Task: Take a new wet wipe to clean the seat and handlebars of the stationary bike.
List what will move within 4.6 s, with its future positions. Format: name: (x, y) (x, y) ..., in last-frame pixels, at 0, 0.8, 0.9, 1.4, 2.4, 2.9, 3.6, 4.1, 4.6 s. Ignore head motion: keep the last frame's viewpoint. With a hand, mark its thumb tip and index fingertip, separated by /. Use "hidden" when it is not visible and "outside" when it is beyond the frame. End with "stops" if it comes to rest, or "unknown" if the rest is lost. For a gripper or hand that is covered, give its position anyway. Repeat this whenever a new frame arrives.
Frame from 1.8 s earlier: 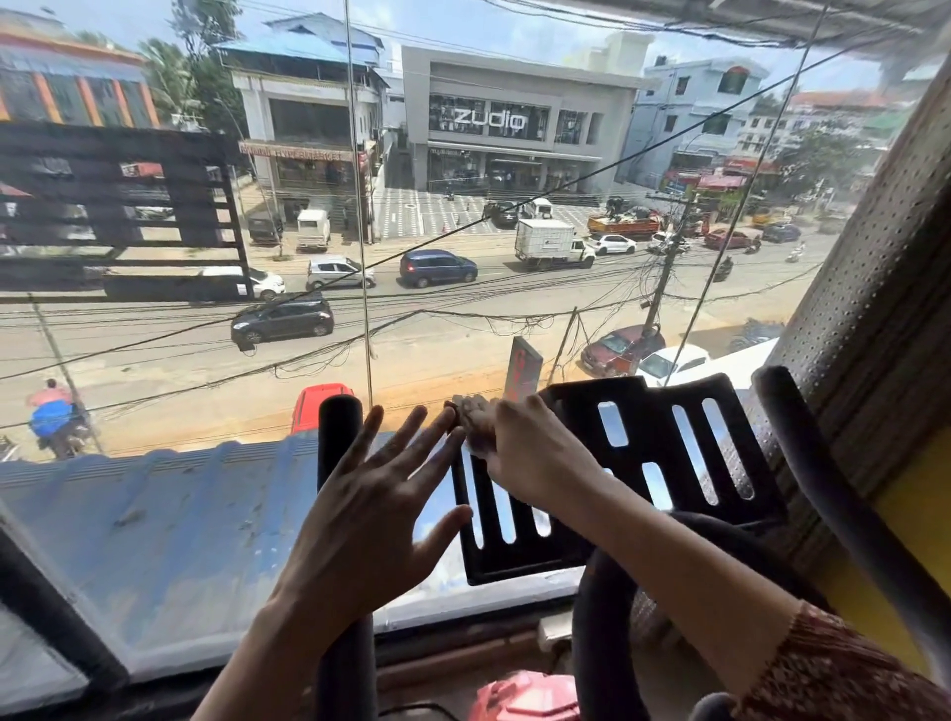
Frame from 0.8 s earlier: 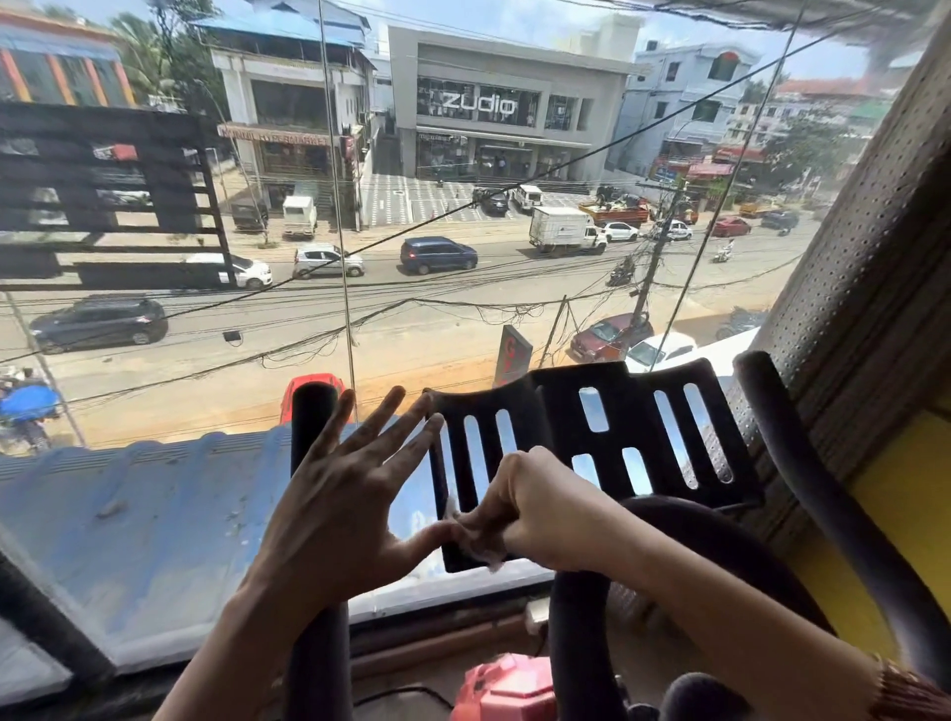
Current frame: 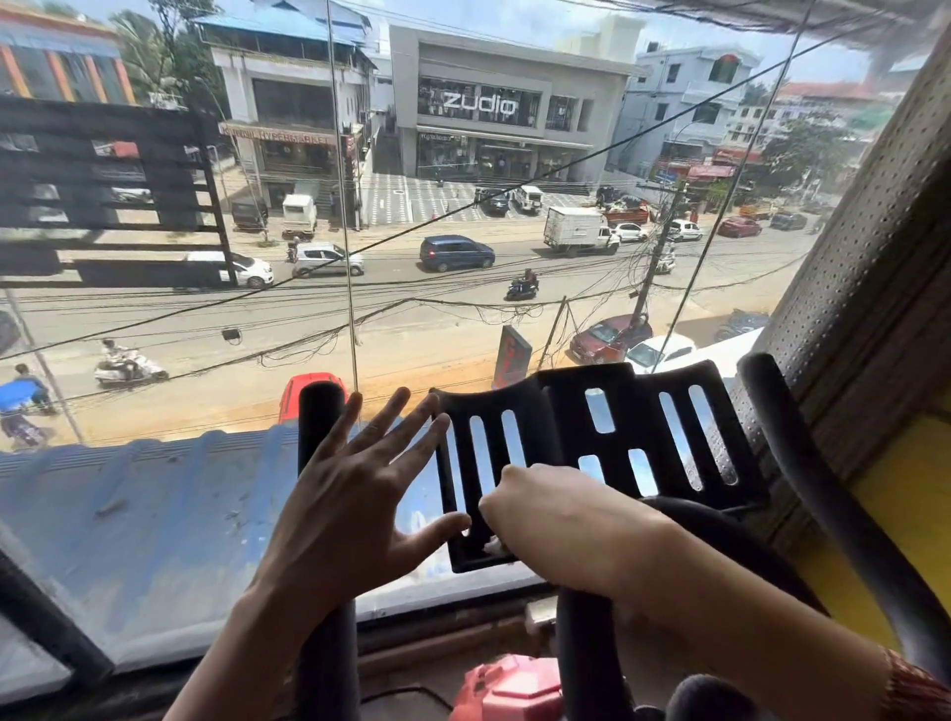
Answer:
white wet wipe: (495, 546) (520, 365) (537, 379) (559, 403) (611, 459) (633, 461) (599, 492) (631, 482) (640, 465)
left hand: (470, 514)/(438, 418) (472, 511)/(440, 417) (472, 512)/(438, 418) (457, 500)/(438, 416) (555, 473)/(541, 381) (554, 467)/(537, 379) (554, 472)/(539, 382) (556, 482)/(539, 390) (581, 495)/(596, 447)
right hand: (504, 502)/(505, 527) (504, 411)/(485, 424) (521, 426)/(510, 449) (493, 530)/(477, 539) (619, 428)/(594, 416) (656, 470)/(623, 479) (622, 471)/(594, 473) (648, 480)/(623, 482) (671, 485)/(666, 471)

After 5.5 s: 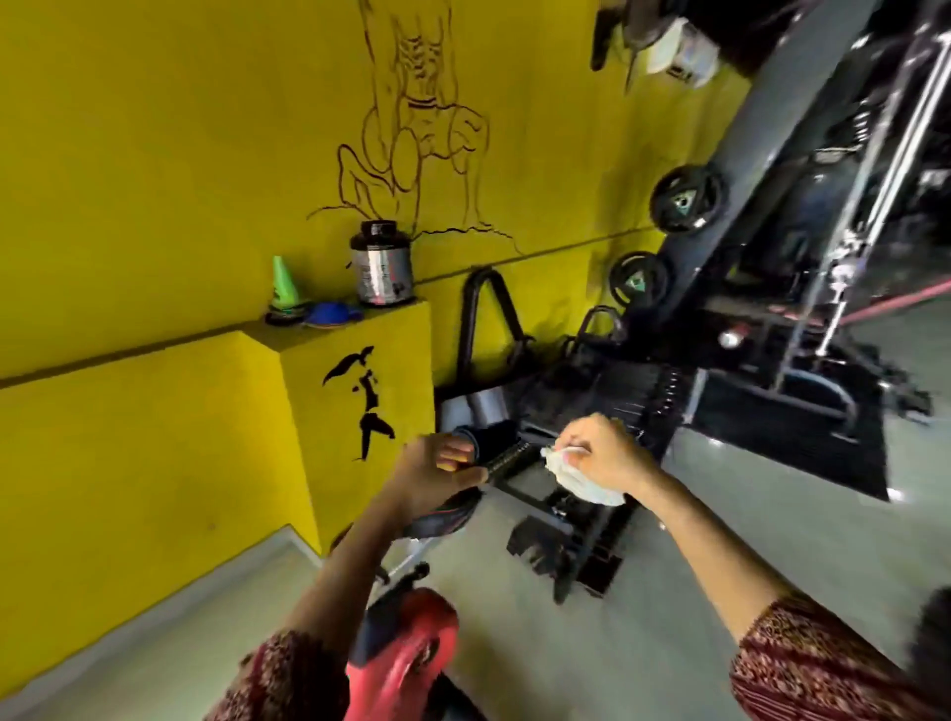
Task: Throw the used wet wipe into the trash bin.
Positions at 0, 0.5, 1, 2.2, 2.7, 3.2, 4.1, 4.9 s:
white wet wipe: (580, 479) (838, 493) (867, 416) outside outside outside outside outside
left hand: (482, 475)/(470, 454) (769, 471)/(757, 454) (835, 399)/(823, 388) outside outside outside outside outside
right hand: (568, 456)/(555, 459) (830, 466)/(819, 465) (857, 398)/(857, 399) outside outside outside outside outside

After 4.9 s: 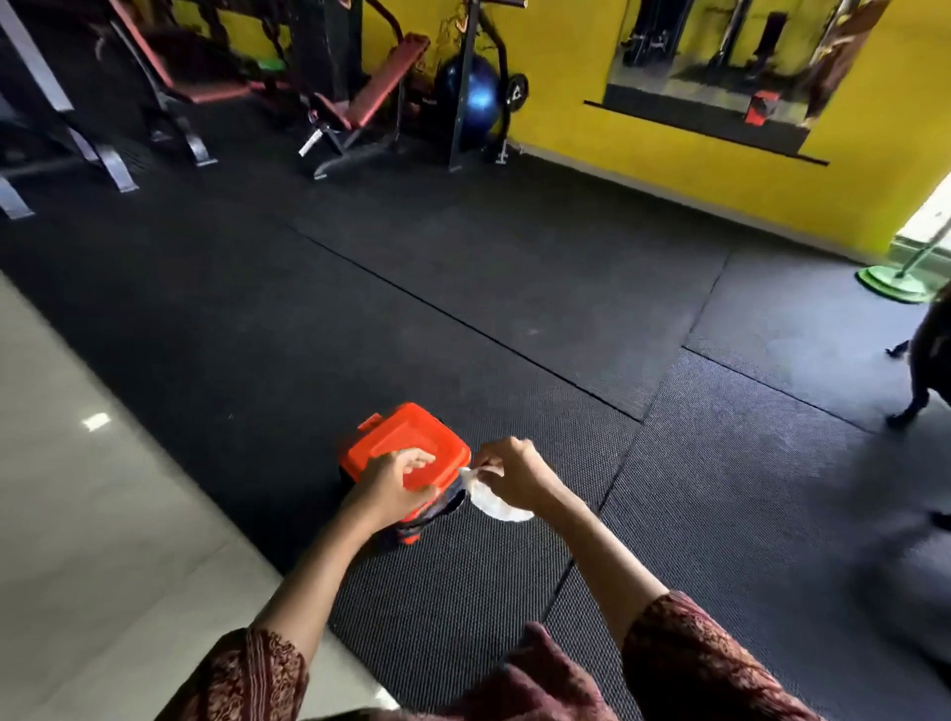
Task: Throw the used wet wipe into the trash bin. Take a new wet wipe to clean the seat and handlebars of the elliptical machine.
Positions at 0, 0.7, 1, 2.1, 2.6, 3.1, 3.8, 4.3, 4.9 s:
white wet wipe: (495, 501) (468, 351) (461, 350) (447, 348) (407, 354) hidden hidden hidden hidden
left hand: (427, 486)/(426, 461) (449, 355)/(421, 356) (435, 366)/(413, 360) (412, 351)/(386, 345) (401, 353)/(375, 349) (404, 345)/(380, 341) (402, 362)/(372, 358) (352, 636)/(300, 663) unknown
right hand: (485, 468)/(473, 464) (455, 335)/(445, 340) (446, 338)/(437, 343) (429, 339)/(422, 345) (410, 347)/(399, 349) (419, 339)/(407, 337) (421, 349)/(390, 337) (371, 575)/(302, 575) unknown

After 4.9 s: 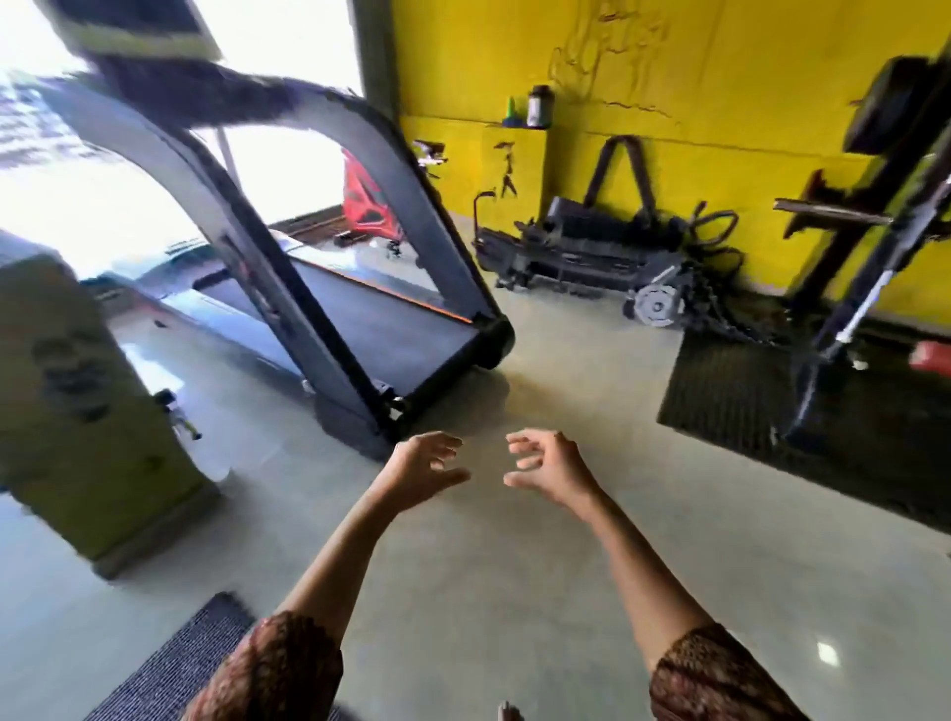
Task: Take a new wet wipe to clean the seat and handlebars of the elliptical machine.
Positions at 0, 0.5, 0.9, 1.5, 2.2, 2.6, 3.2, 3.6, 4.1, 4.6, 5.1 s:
left hand: (466, 480)/(458, 449) (319, 397)/(304, 382) (219, 381)/(202, 370) (19, 295)/(0, 285) outside outside outside outside outside outside outside
right hand: (508, 488)/(511, 446) (341, 397)/(330, 372) (239, 375)/(228, 357) (35, 289)/(25, 274) outside outside outside outside outside outside outside

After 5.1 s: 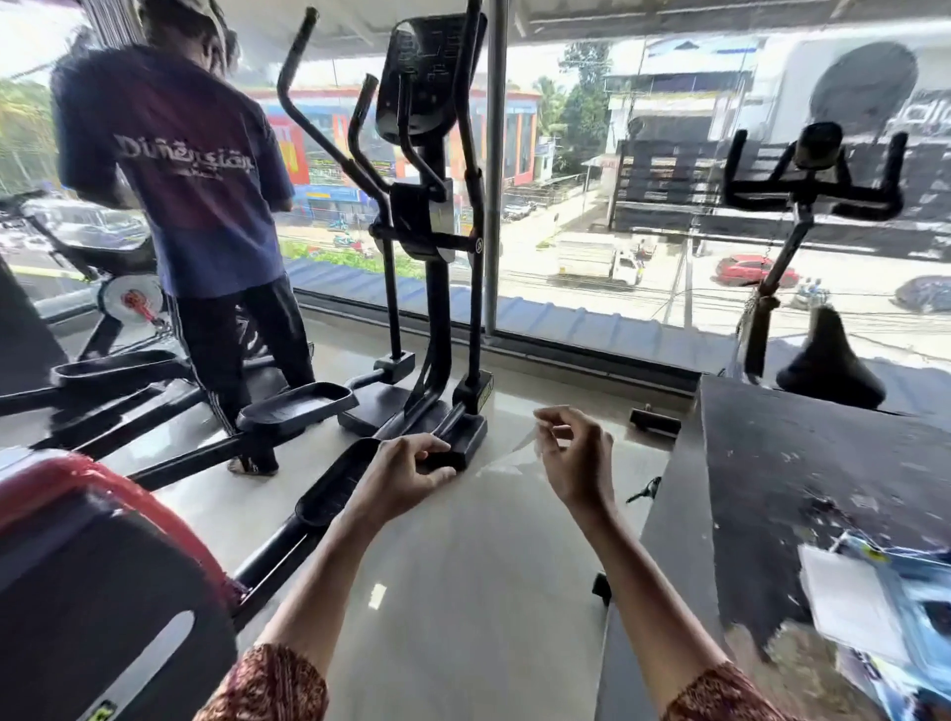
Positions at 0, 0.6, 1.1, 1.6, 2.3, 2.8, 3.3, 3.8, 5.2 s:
white wet wipe: (516, 453) (517, 362) (587, 303) (639, 280) (735, 278) (765, 281) (755, 285) (762, 278) (776, 272)
left hand: (452, 466)/(449, 445) (489, 355)/(487, 343) (565, 293)/(564, 288) (630, 269)/(633, 264) (727, 270)/(737, 266) (760, 271)/(772, 272) (768, 275)/(769, 277) (773, 261)/(773, 266) (772, 267)/(783, 267)
right hand: (540, 422)/(532, 414) (534, 332)/(528, 329) (599, 284)/(595, 282) (655, 269)/(654, 267) (750, 270)/(748, 268) (784, 275)/(781, 269) (765, 278)/(774, 284) (785, 273)/(781, 279) (764, 280)/(771, 279)

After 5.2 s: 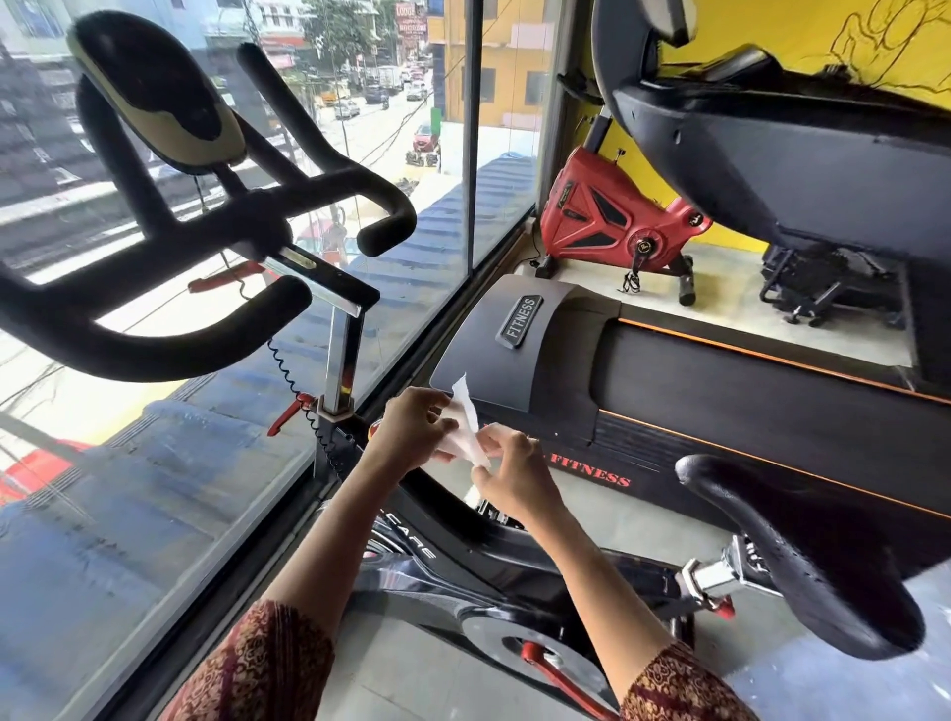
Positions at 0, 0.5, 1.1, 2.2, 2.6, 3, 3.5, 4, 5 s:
white wet wipe: (464, 428) (469, 453) (468, 455) (481, 436) (475, 447) (493, 452) (483, 441) (470, 431) (757, 516)
left hand: (445, 424)/(443, 403) (431, 421)/(442, 407) (465, 427)/(459, 394) (452, 401)/(454, 378) (478, 432)/(489, 408) (477, 436)/(483, 412) (470, 427)/(468, 427) (457, 410)/(461, 410) (639, 488)/(644, 480)
right hand: (480, 465)/(474, 446) (516, 476)/(507, 482) (472, 444)/(475, 413) (506, 430)/(494, 420) (491, 465)/(479, 421) (504, 443)/(501, 435) (495, 433)/(494, 407) (468, 459)/(469, 411) (780, 503)/(760, 479)

